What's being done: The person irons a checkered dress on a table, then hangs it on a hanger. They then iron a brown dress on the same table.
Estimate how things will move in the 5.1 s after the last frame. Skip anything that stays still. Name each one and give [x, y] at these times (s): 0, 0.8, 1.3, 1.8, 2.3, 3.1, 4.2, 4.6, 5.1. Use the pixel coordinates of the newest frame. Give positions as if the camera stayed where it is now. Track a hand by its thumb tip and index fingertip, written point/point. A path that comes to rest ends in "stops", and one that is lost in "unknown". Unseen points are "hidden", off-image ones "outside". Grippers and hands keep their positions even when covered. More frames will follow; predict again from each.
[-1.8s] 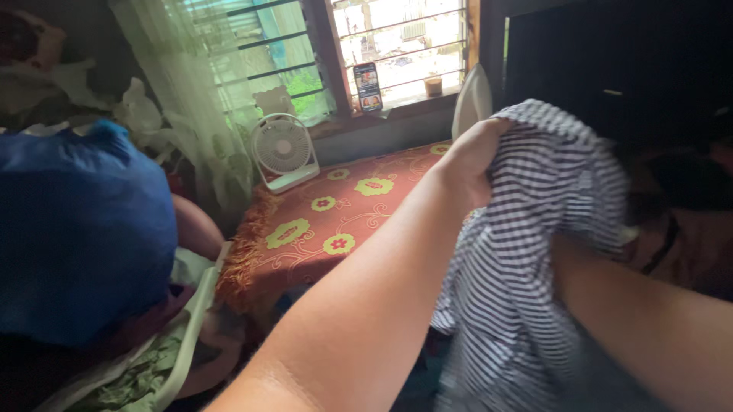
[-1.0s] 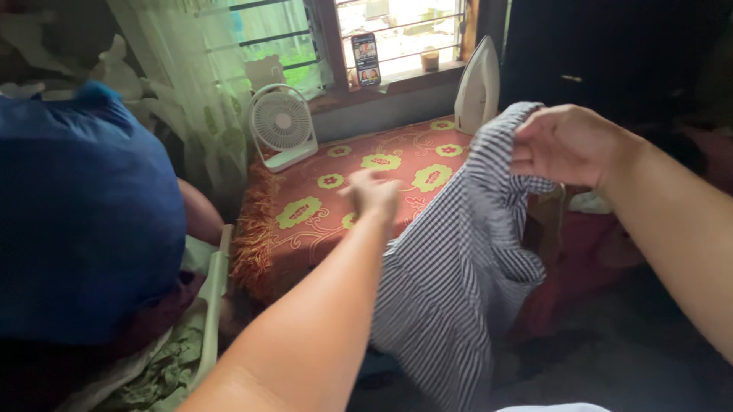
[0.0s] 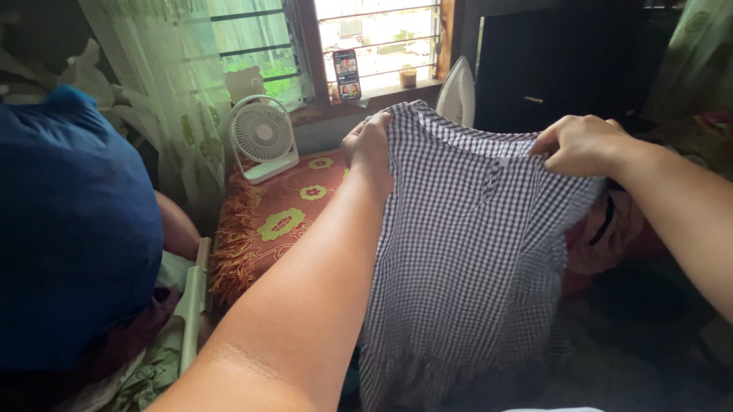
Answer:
checkered sleeveless dress: [464, 246] [410, 292] [468, 244] [491, 234] [481, 209] [446, 246] [396, 195] [381, 192] [370, 210]
left hand: [388, 115]/[386, 115] [443, 134]/[442, 146] [454, 180]/[454, 171] [418, 200]/[416, 178] [379, 152]/[368, 136] [319, 155]/[314, 153] [287, 89]/[271, 79] [318, 139]/[287, 100] [329, 160]/[300, 122]
right hand: [556, 167]/[537, 153] [454, 138]/[444, 145] [468, 105]/[466, 101] [586, 49]/[586, 36] [609, 68]/[597, 56] [539, 106]/[543, 103] [455, 62]/[458, 41] [398, 106]/[407, 80] [387, 138]/[400, 111]

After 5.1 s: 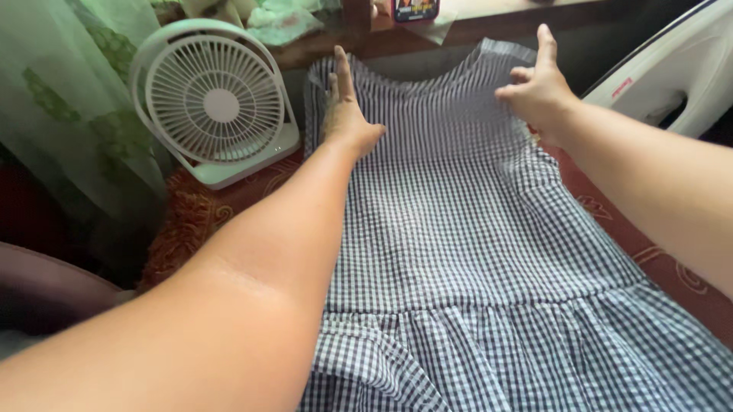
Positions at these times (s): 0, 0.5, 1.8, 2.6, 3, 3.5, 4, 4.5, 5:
checkered sleeveless dress: [447, 235] [467, 260] [473, 232] [460, 230] [448, 238] [462, 244] [443, 242] [448, 231] [455, 239]
left hand: [383, 132]/[334, 51] [453, 233]/[430, 192] outside/[246, 356] [179, 304]/[220, 302] [201, 327]/[216, 314] [158, 393]/[161, 375] outside/[183, 393] [313, 378]/[297, 407] outside
right hand: [501, 95]/[541, 35] [578, 202]/[580, 170] outside/[338, 355] [292, 363]/[284, 324] [307, 333]/[295, 301] outside outside outside/[508, 374] outside/[650, 369]

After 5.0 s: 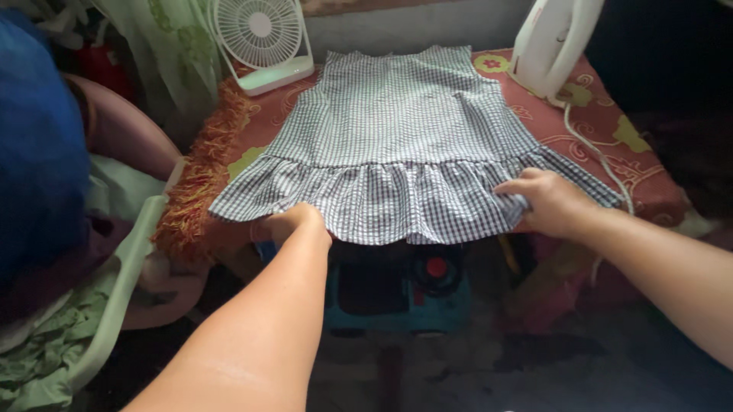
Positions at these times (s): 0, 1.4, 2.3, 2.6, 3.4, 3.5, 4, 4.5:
checkered sleeveless dress: [407, 140] [401, 173] [405, 151] stops
white and green clothes iron: [554, 44] [554, 44] [550, 39] [545, 22] [455, 103] [456, 98] [450, 80] [445, 67]
left hand: [294, 208]/[273, 223] [411, 135]/[403, 113] [455, 96]/[451, 87] [463, 89]/[459, 70] [411, 97]/[401, 80] [409, 98]/[400, 78] [394, 99]/[385, 80] [388, 100]/[381, 79]
right hand: [527, 218]/[495, 190] [431, 142]/[438, 121] [558, 53]/[582, 39] [558, 21]/[574, 9] [450, 60]/[449, 59] [457, 59]/[453, 61] [453, 47]/[451, 54] [445, 26]/[441, 27]

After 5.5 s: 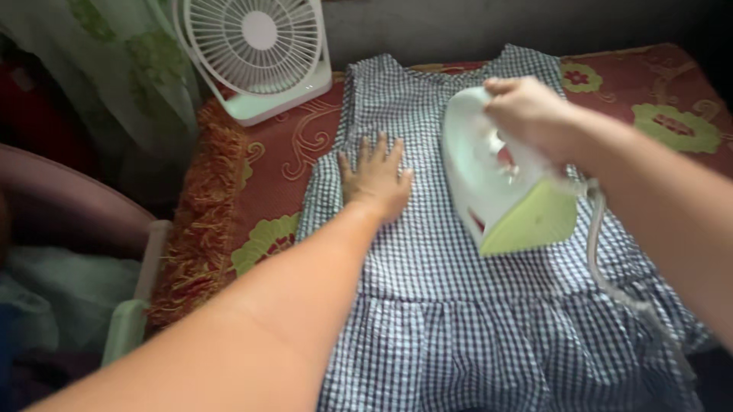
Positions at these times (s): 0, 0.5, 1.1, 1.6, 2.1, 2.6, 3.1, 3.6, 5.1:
checkered sleeveless dress: [464, 246] [464, 246] [464, 246] [464, 246] [455, 228] [449, 236] [447, 265] [445, 253] [454, 255]
white and green clothes iron: [502, 172] [468, 123] [459, 193] [424, 126] [406, 133] [396, 136] [450, 205] [364, 202] [492, 195]
left hand: [405, 171]/[396, 138] [375, 158]/[364, 131] [376, 120]/[378, 91] [341, 118]/[341, 94] [343, 161]/[328, 145] [315, 167]/[296, 174] [299, 187]/[288, 196] [298, 239]/[267, 233] [356, 224]/[348, 188]
right hand: [486, 113]/[478, 88] [459, 70]/[449, 49] [441, 128]/[441, 97] [402, 68]/[387, 45] [385, 79]/[372, 56] [365, 82]/[361, 60] [403, 180]/[389, 140] [308, 199]/[328, 156] [450, 189]/[463, 151]

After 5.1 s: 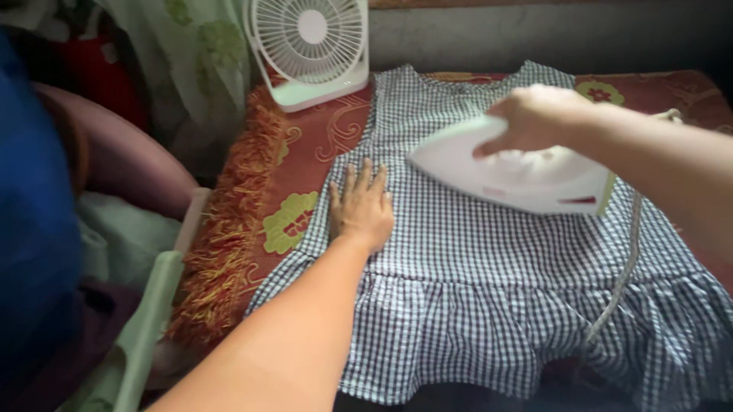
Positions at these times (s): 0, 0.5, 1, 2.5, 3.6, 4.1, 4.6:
white and green clothes iron: [515, 172] [576, 208] [618, 258] [509, 160] [523, 157] [565, 205] [558, 139]
left hand: [388, 195]/[381, 164] [418, 177]/[420, 159] [437, 190]/[429, 162] [424, 160]/[413, 130] [426, 156]/[411, 128] [474, 149]/[470, 118] [483, 159]/[474, 128]
right hand: [479, 163]/[491, 133] [540, 201]/[555, 154] [588, 256]/[586, 214] [471, 129]/[499, 113] [489, 124]/[520, 113] [564, 137]/[568, 137] [554, 81]/[559, 65]

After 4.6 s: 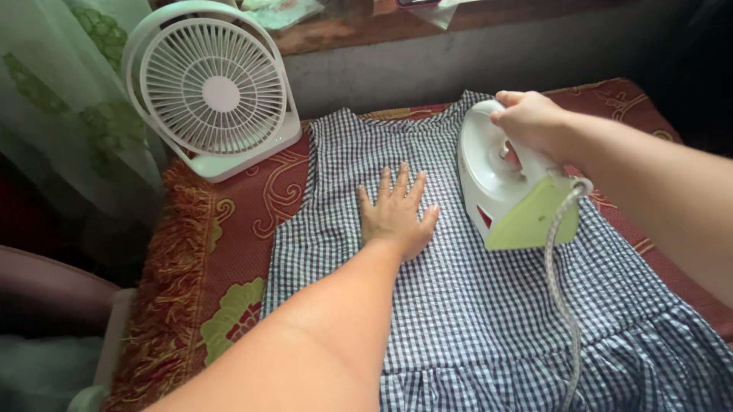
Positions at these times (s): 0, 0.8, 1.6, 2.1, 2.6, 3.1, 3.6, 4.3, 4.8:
checkered sleeveless dress: [447, 292] [447, 292] [447, 292] [492, 301] [474, 295] [540, 306] stops
white and green clothes iron: [510, 177] [504, 143] [525, 196] [511, 209] [468, 225] [671, 168] outside [664, 293] [710, 271]
left hand: [434, 209]/[419, 172] [429, 206]/[421, 167] [486, 130]/[483, 131] [522, 185]/[513, 169] [453, 212]/[448, 197] outside/[732, 137] [579, 247]/[572, 210] [492, 228]/[488, 196] [413, 226]/[397, 196]
right hand: [493, 119]/[496, 97] [502, 89]/[491, 88] [573, 118]/[570, 133] [613, 239]/[639, 235] [630, 257]/[640, 249] outside outside [626, 342]/[607, 267] [658, 311]/[651, 237]

